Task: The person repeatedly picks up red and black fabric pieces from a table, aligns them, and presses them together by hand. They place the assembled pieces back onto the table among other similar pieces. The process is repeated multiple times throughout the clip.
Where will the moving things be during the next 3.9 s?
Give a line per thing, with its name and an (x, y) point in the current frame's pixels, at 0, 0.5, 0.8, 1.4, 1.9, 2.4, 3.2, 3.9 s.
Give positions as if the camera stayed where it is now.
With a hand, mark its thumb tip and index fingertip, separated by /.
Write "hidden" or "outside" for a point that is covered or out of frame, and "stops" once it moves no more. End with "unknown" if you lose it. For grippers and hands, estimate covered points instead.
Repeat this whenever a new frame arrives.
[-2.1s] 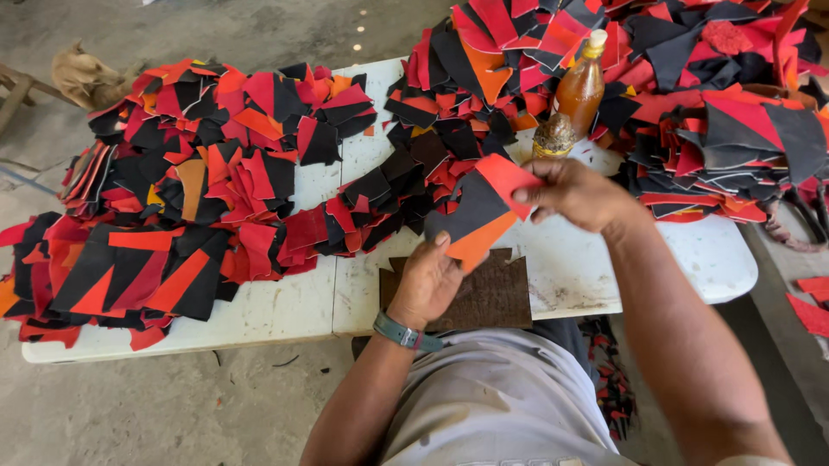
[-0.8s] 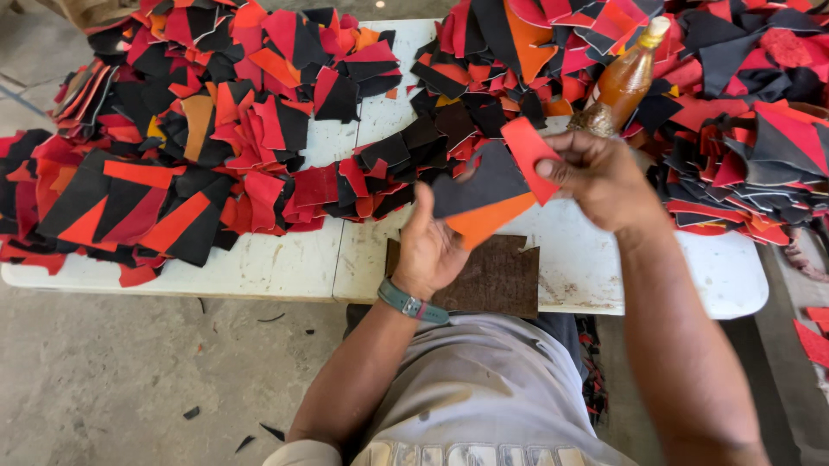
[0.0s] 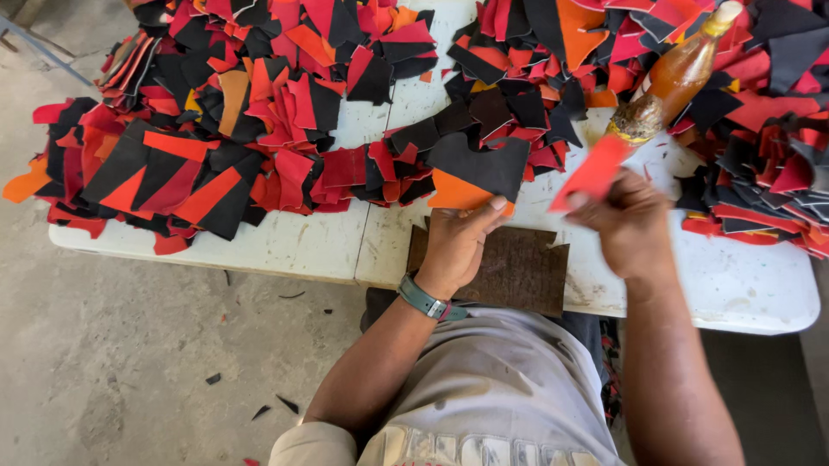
black and orange fabric piece: (477, 172) (488, 179) (485, 176) (496, 179) (486, 171) (490, 170) (488, 171) (481, 181)
red fabric strip: (591, 173) (561, 187) (560, 187) (561, 192) (569, 188) (564, 181) (561, 184) (551, 184)
left hand: (498, 205)/(495, 186) (510, 212)/(509, 199) (506, 210)/(506, 199) (510, 212)/(509, 186) (503, 205)/(500, 183) (512, 207)/(511, 188) (507, 210)/(506, 194) (508, 214)/(508, 200)
right hand: (580, 190)/(591, 176) (545, 216)/(555, 191) (544, 215)/(556, 192) (536, 226)/(545, 183) (539, 224)/(543, 189) (535, 216)/(544, 180) (534, 221)/(542, 186) (528, 217)/(539, 192)

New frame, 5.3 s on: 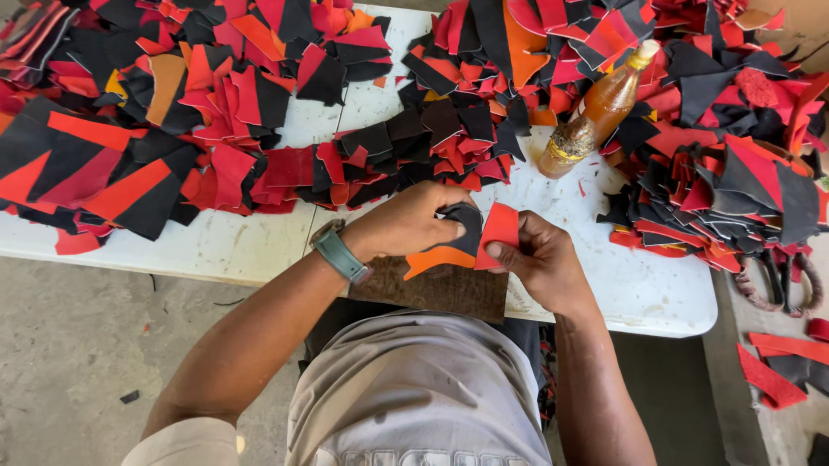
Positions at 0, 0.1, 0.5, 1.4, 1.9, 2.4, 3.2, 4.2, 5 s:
black and orange fabric piece: (453, 239) (461, 227) (462, 234) (459, 253) (456, 256) (460, 257) (471, 257) (458, 187) (445, 199)
red fabric strip: (497, 234) (497, 234) (503, 231) (499, 254) (500, 251) (501, 253) (491, 258) (516, 202) (511, 203)
left hand: (465, 241)/(475, 223) (472, 242)/(476, 219) (476, 231)/(483, 201) (477, 236)/(482, 226) (479, 228)/(479, 229) (482, 227)/(477, 225) (482, 240)/(478, 239) (475, 211)/(467, 200) (469, 235)/(457, 215)
right hand: (489, 248)/(492, 235) (492, 246)/(493, 236) (501, 237)/(497, 226) (500, 241)/(503, 232) (502, 235)/(507, 222) (502, 236)/(508, 224) (495, 241)/(497, 233) (507, 211)/(499, 199) (481, 230)/(489, 206)

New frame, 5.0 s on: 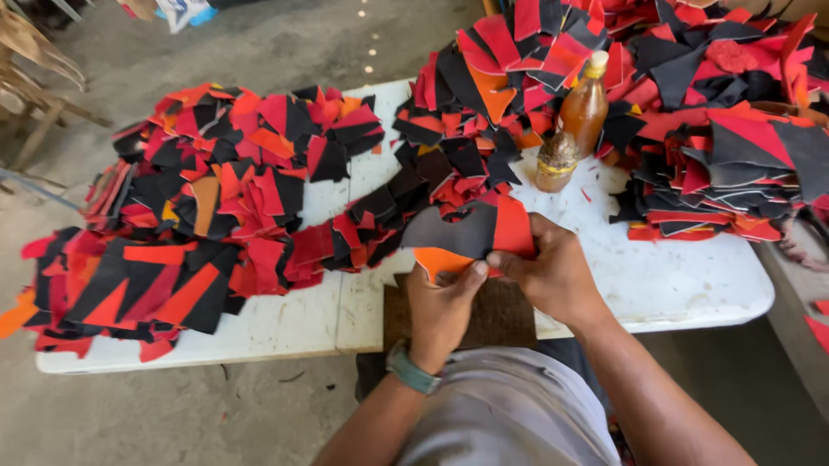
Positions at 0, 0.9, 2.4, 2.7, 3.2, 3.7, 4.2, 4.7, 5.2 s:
black and orange fabric piece: (449, 238) (486, 305) (483, 302) (485, 297) stops
red fabric strip: (512, 227) (495, 273) (500, 277) stops
left hand: (480, 266)/(466, 249) (486, 322)/(485, 298) (485, 323)/(485, 300) (483, 316)/(484, 294) stops
right hand: (490, 259)/(493, 235) (504, 288)/(502, 287) (512, 329)/(504, 299) (510, 290)/(504, 292) (511, 288)/(505, 290) (512, 293)/(508, 296) (529, 309)/(506, 300) (534, 321)/(511, 297) (517, 311)/(515, 302)

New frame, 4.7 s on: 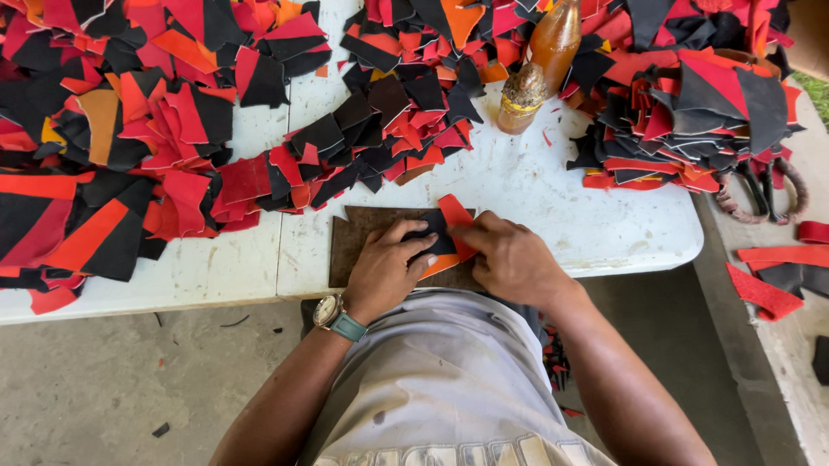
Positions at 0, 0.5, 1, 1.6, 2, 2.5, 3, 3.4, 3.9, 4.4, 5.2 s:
black and orange fabric piece: (439, 242) (438, 239) (425, 246) (458, 234) (458, 247) (451, 223) (442, 216) (445, 211) (433, 205) (433, 219) (439, 229)
red fabric strip: (457, 223) (455, 220) (446, 202) (482, 216) (488, 252) (521, 215) (492, 177) (476, 159) (456, 153) (452, 162) (457, 173)
brown notched template board: (383, 239) (383, 239) (383, 239) (383, 239) (387, 235) (432, 215) (440, 197) (441, 202) (439, 196) (434, 208) (434, 211)
left hand: (432, 259)/(435, 238) (431, 260)/(435, 237) (428, 253)/(431, 236) (448, 247)/(458, 228) (442, 261)/(442, 238) (382, 257)/(401, 249) (366, 199)/(418, 191) (418, 228)/(416, 197) (410, 227)/(406, 191) (369, 223)/(416, 205) (389, 224)/(413, 203)
right hand: (483, 265)/(462, 241) (467, 254)/(465, 245) (438, 241)/(451, 225) (475, 242)/(496, 201) (493, 242)/(497, 218) (514, 202)/(512, 187) (479, 158)/(477, 145) (477, 132)/(469, 108) (498, 115)/(472, 131) (467, 153)/(466, 150) (464, 175)/(471, 159)

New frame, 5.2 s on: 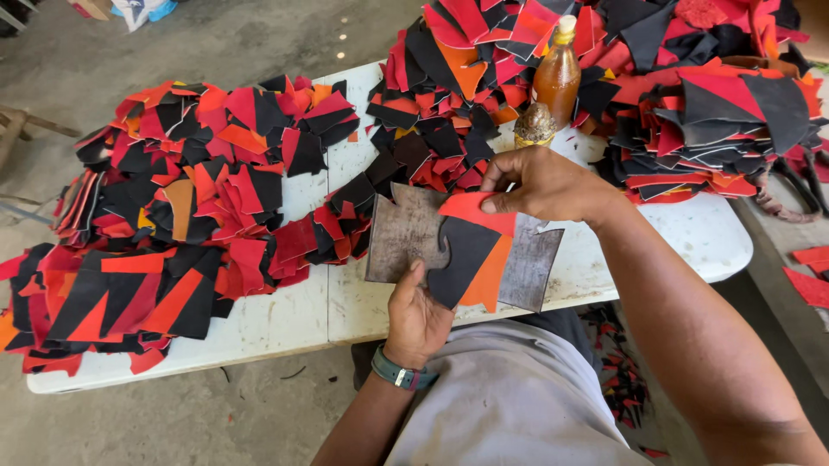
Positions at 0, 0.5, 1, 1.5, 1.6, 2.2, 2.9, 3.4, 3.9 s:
black and orange fabric piece: (469, 264) (478, 266) (483, 260) (450, 262) (396, 249) (153, 289) stops
red fabric strip: (478, 211) (488, 215) (518, 227) (497, 232) (438, 204) (161, 255) stops
brown notched template board: (460, 249) (465, 255) (478, 247) (487, 266) (487, 266) (479, 256) (457, 263) stops
left hand: (422, 265)/(442, 242) (453, 282)/(443, 242) (449, 262)/(439, 236) (427, 271)/(415, 256) (372, 265)/(363, 256) (191, 284)/(155, 278) (378, 292)/(370, 278) (384, 293)/(381, 288) (370, 297)/(362, 289)
right hand: (486, 212)/(490, 196) (486, 206)/(480, 172) (510, 212)/(512, 204) (504, 211)/(502, 201) (513, 210)/(512, 196) (514, 256)/(519, 233) (539, 237)/(535, 220) stops

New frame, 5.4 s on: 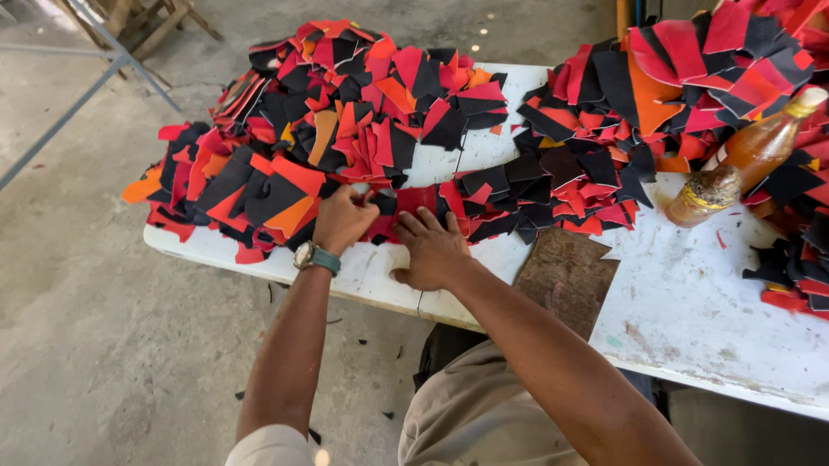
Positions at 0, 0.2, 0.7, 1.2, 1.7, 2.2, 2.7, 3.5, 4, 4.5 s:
brown notched template board: (563, 282) (563, 282) (563, 282) (565, 319) (591, 334) stops
black and red fabric piece: (378, 203) (335, 210) (362, 215) (599, 243) (619, 258) (605, 251) (624, 263) (615, 226) (619, 317) (643, 297)
crimson fabric piece: hidden hidden hidden hidden hidden (587, 296) (558, 261) (575, 265) (568, 296) (607, 288)
left hand: (377, 199)/(361, 195) (323, 181)/(324, 190) (329, 209)/(339, 195) (544, 318)/(537, 274) (601, 285)/(592, 251) (565, 279)/(569, 267) (558, 268)/(572, 259) (564, 267)/(570, 250) (582, 282)/(590, 280) (618, 267)/(623, 266)
right hand: (396, 278)/(397, 223) (398, 278)/(397, 224) (403, 272)/(412, 232) (635, 248)/(636, 243) (658, 254)/(659, 249) (625, 272)/(629, 241) (678, 284)/(641, 261) (655, 232)/(640, 211) (642, 300)/(629, 267) (655, 275)/(659, 265)

